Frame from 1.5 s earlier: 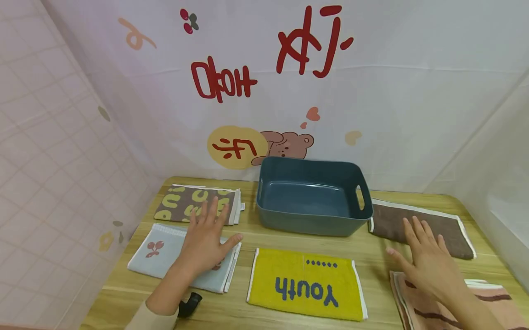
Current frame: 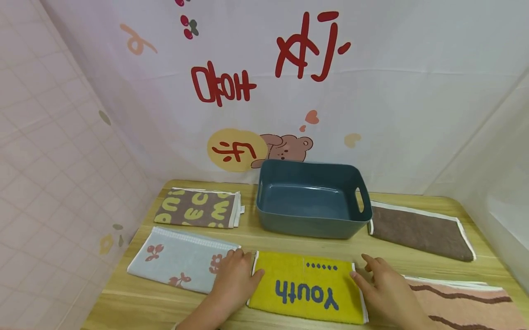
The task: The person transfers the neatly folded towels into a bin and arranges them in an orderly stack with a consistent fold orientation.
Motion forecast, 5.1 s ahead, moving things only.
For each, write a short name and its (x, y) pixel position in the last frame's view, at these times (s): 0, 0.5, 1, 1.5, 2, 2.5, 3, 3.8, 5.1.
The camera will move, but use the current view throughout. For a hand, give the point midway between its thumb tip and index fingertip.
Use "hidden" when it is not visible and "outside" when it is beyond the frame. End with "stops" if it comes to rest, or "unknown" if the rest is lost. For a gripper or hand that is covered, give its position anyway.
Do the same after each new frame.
yellow "Youth" towel: (306, 287) (306, 287) (306, 286) (306, 279) (306, 277) (307, 276) (307, 268) (313, 248) (319, 197)
left hand: (257, 269) (262, 276) (264, 278) (262, 272) (266, 268) (266, 264) (260, 253) (260, 232) (270, 186)
right hand: (357, 266) (348, 289) (345, 289) (347, 274) (345, 270) (347, 270) (351, 262) (363, 239) (366, 186)

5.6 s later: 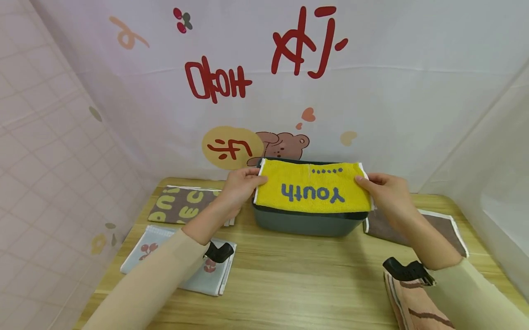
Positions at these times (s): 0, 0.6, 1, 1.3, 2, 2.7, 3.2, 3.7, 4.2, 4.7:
yellow "Youth" towel: (312, 187) (308, 186) (305, 189) (304, 191) (303, 199) (304, 203) (304, 209) stops
left hand: (267, 175) (270, 173) (274, 176) (274, 181) (275, 188) (274, 185) (278, 174) (290, 173) (306, 182) (326, 200)
right hand: (358, 176) (353, 176) (348, 178) (344, 182) (338, 188) (339, 195) (342, 177) (364, 179) (386, 195) (413, 212)

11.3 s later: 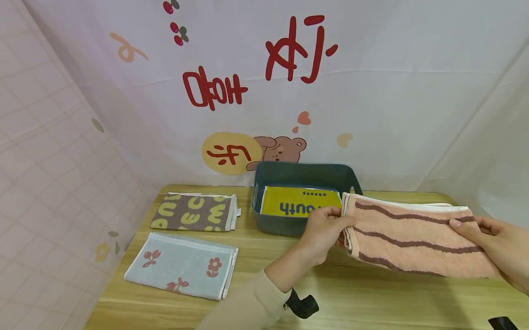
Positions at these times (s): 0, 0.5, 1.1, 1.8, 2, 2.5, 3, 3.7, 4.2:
peach towel with brown stripes: (415, 237) (397, 221) (373, 200) (341, 183) (334, 182) (322, 182) (318, 189) (309, 195) (308, 198)
left hand: (358, 219) (339, 204) (320, 187) (294, 174) (289, 173) (280, 175) (277, 180) (274, 185) (276, 186)
right hand: (453, 223) (440, 207) (420, 184) (380, 165) (373, 163) (359, 165) (352, 172) (341, 183) (338, 187)

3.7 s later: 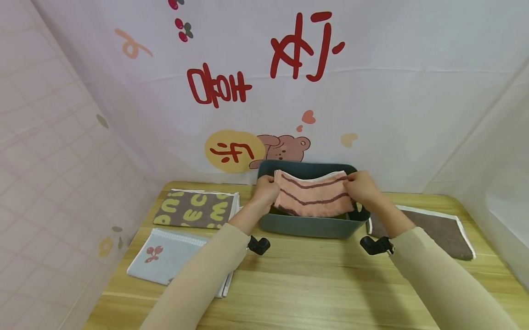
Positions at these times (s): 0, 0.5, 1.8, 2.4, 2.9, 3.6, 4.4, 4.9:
left hand: (277, 184) (279, 185) (281, 171) (279, 169) (267, 170) (235, 177) (189, 190) (165, 207)
right hand: (345, 184) (342, 188) (348, 175) (350, 176) (343, 178) (322, 184) (280, 208) (257, 227)

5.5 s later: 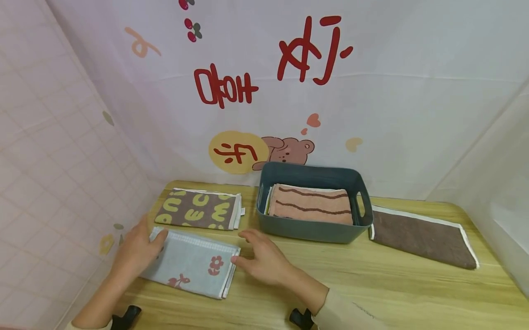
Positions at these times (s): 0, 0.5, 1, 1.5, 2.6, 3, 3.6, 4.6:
light blue floral towel: (185, 263) (185, 263) (184, 262) (183, 263) (182, 263) (183, 259) (188, 246) (199, 223)
left hand: (153, 223) (152, 245) (152, 249) (152, 253) (151, 248) (151, 247) (157, 236) (164, 212)
right hand: (235, 247) (234, 259) (232, 261) (226, 265) (219, 266) (223, 260) (232, 244) (252, 218)

